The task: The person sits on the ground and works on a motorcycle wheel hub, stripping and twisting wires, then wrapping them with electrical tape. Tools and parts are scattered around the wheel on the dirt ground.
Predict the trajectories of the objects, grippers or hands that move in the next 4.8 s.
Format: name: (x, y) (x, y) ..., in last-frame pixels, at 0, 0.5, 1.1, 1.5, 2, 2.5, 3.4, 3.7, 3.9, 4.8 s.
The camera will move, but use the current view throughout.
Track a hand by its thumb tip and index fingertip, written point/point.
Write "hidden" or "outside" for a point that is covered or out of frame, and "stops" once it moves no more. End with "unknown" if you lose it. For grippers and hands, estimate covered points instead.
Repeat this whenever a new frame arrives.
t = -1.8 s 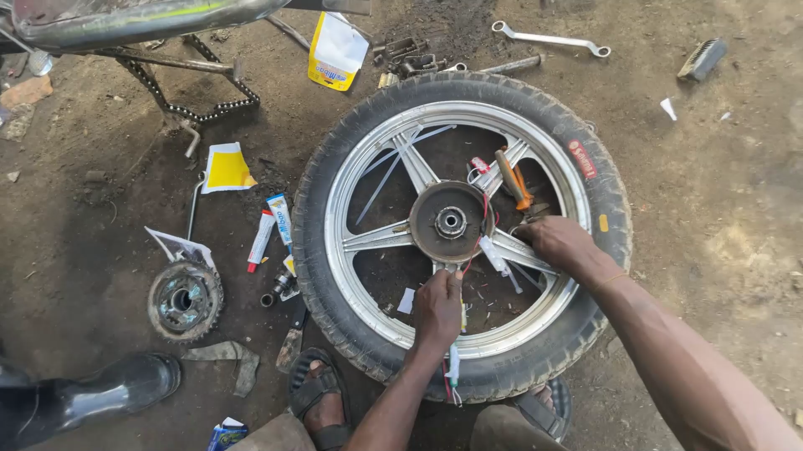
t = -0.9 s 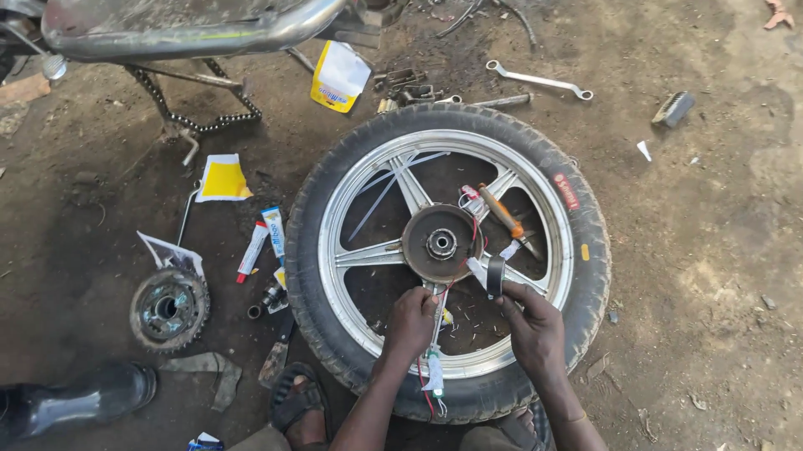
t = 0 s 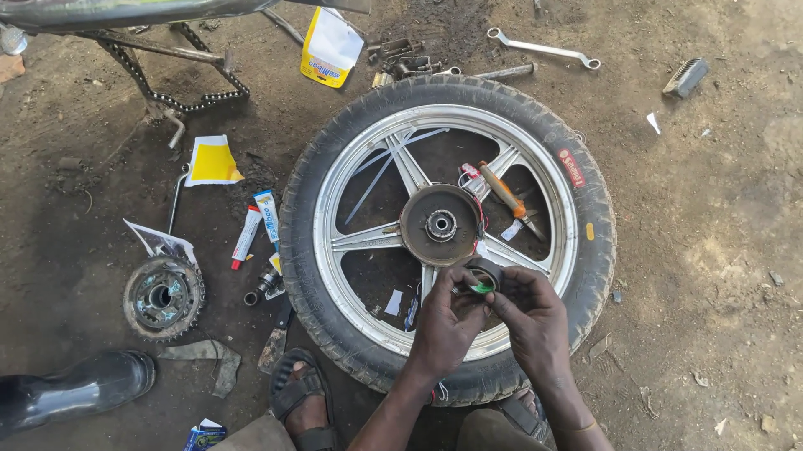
roll of black electrical tape: (481, 282) (504, 288) (496, 288) (489, 285) (483, 283) (486, 292) (485, 307) (475, 305) (465, 312) (418, 280)
left hand: (490, 306)/(478, 286) (495, 303)/(499, 283) (496, 310)/(503, 279) (499, 305)/(497, 277) (491, 304)/(491, 278) (488, 314)/(496, 289) (482, 325)/(494, 304) (476, 322)/(483, 303) (452, 327)/(471, 305) (421, 256)/(439, 276)
right hand: (487, 299)/(502, 274) (502, 301)/(512, 273) (512, 300)/(504, 281) (504, 298)/(503, 276) (504, 295)/(500, 280) (511, 304)/(507, 304) (508, 324)/(507, 317) (489, 313)/(490, 315) (481, 311)/(482, 320) (441, 315)/(449, 328)

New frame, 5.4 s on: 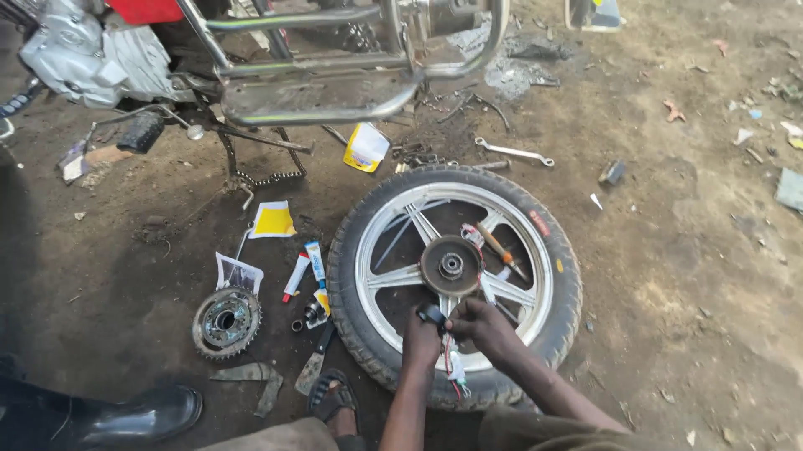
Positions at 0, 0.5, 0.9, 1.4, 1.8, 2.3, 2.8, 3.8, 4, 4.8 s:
roll of black electrical tape: (432, 314) (437, 322) (436, 314) (441, 312) (435, 334) (428, 339) (376, 358) stops
red and black wires with white LED modules: (467, 297) (467, 297) (467, 297) (467, 297) (467, 297) (467, 297) (467, 297) (471, 322) (474, 319) (476, 311)
left hand: (433, 315)/(435, 306) (433, 328)/(437, 331) (440, 313)/(434, 339) (445, 314)/(436, 339) (440, 331)/(431, 358) (440, 331)/(442, 345) (371, 355)/(362, 357) (462, 355)/(460, 357) (468, 350)/(467, 351) (467, 319)/(467, 319)
right hand: (445, 325)/(455, 325) (447, 337)/(455, 343) (446, 333)/(450, 340) (460, 341)/(447, 339) (440, 349)/(439, 362) (443, 351)/(450, 366) (504, 310)/(490, 304) (486, 348)/(474, 340) (479, 354)/(478, 350) (472, 322)/(473, 316)

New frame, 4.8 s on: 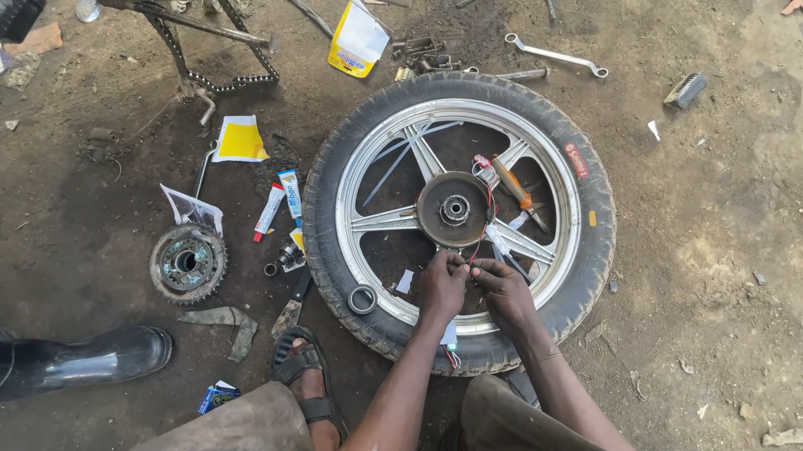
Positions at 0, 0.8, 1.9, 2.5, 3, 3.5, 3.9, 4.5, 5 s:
left hand: (462, 267)/(461, 265) (469, 263)/(467, 263) (480, 271)/(478, 266) stops
right hand: (467, 270)/(468, 263) (475, 271)/(476, 264) (476, 268)/(477, 262) (475, 275)/(477, 268) (480, 272)/(480, 264) (471, 269)/(474, 272) (497, 262)/(485, 264) (474, 262)/(480, 268) (478, 270)/(479, 277)

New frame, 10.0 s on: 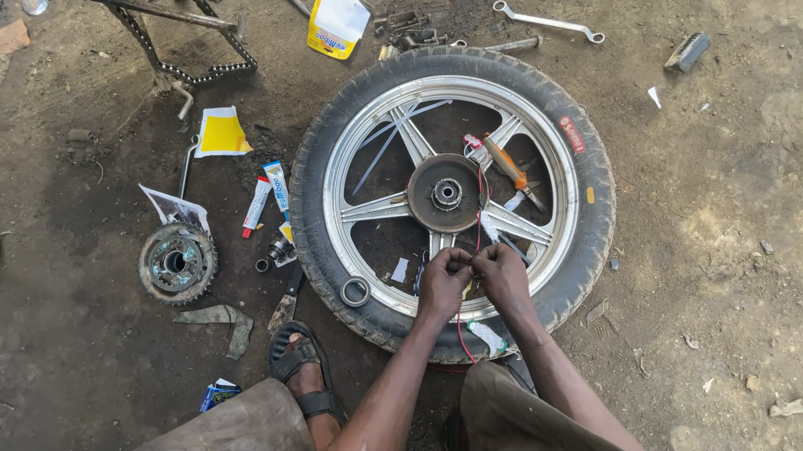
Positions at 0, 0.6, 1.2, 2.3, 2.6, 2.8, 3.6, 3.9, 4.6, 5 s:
left hand: (474, 270)/(470, 260) (475, 269)/(477, 267) (475, 256)/(476, 261) (478, 253)/(483, 259) (475, 261)/(473, 256) (471, 266)/(470, 258) (465, 266)/(466, 258) (460, 274)/(467, 262) stops
right hand: (473, 266)/(473, 267) (476, 264)/(475, 256) (475, 260)/(474, 271) (480, 262)/(475, 264) (486, 256)/(484, 259) (509, 255)/(505, 258) (475, 254)/(470, 252) (485, 247)/(478, 242) (469, 259)/(469, 260) (474, 258)/(475, 250)

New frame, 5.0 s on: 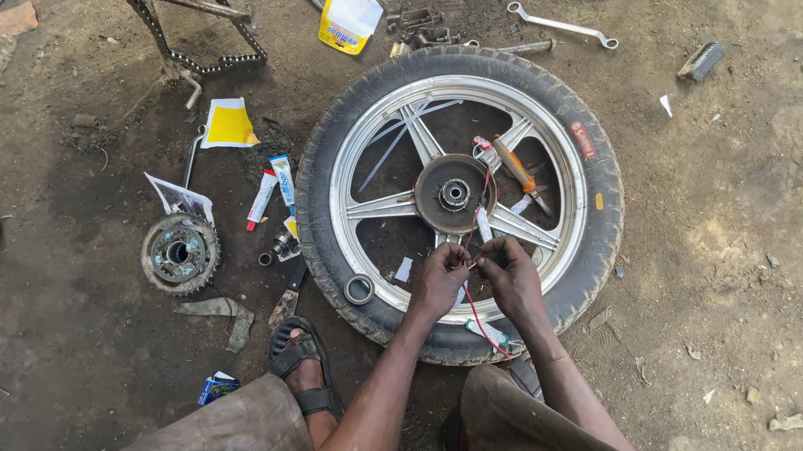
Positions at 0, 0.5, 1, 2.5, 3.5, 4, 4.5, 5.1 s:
red and black wires with white LED modules: (468, 263) (466, 264) (463, 262) (462, 265) (459, 254) (462, 254) (460, 251) (460, 248)
left hand: (464, 271)/(470, 259) (466, 274)/(469, 263) (459, 273)/(467, 261) (463, 270)/(465, 257) (456, 263)/(459, 256) (457, 261)/(460, 256) (454, 256)/(459, 249) (450, 255)/(459, 252)
right hand: (482, 260)/(483, 252) (469, 268)/(471, 255) (470, 274)/(477, 279) (479, 258)/(472, 261) (458, 256)/(461, 250) (459, 255)/(458, 251) (461, 258)/(458, 254) (464, 253)/(460, 243)

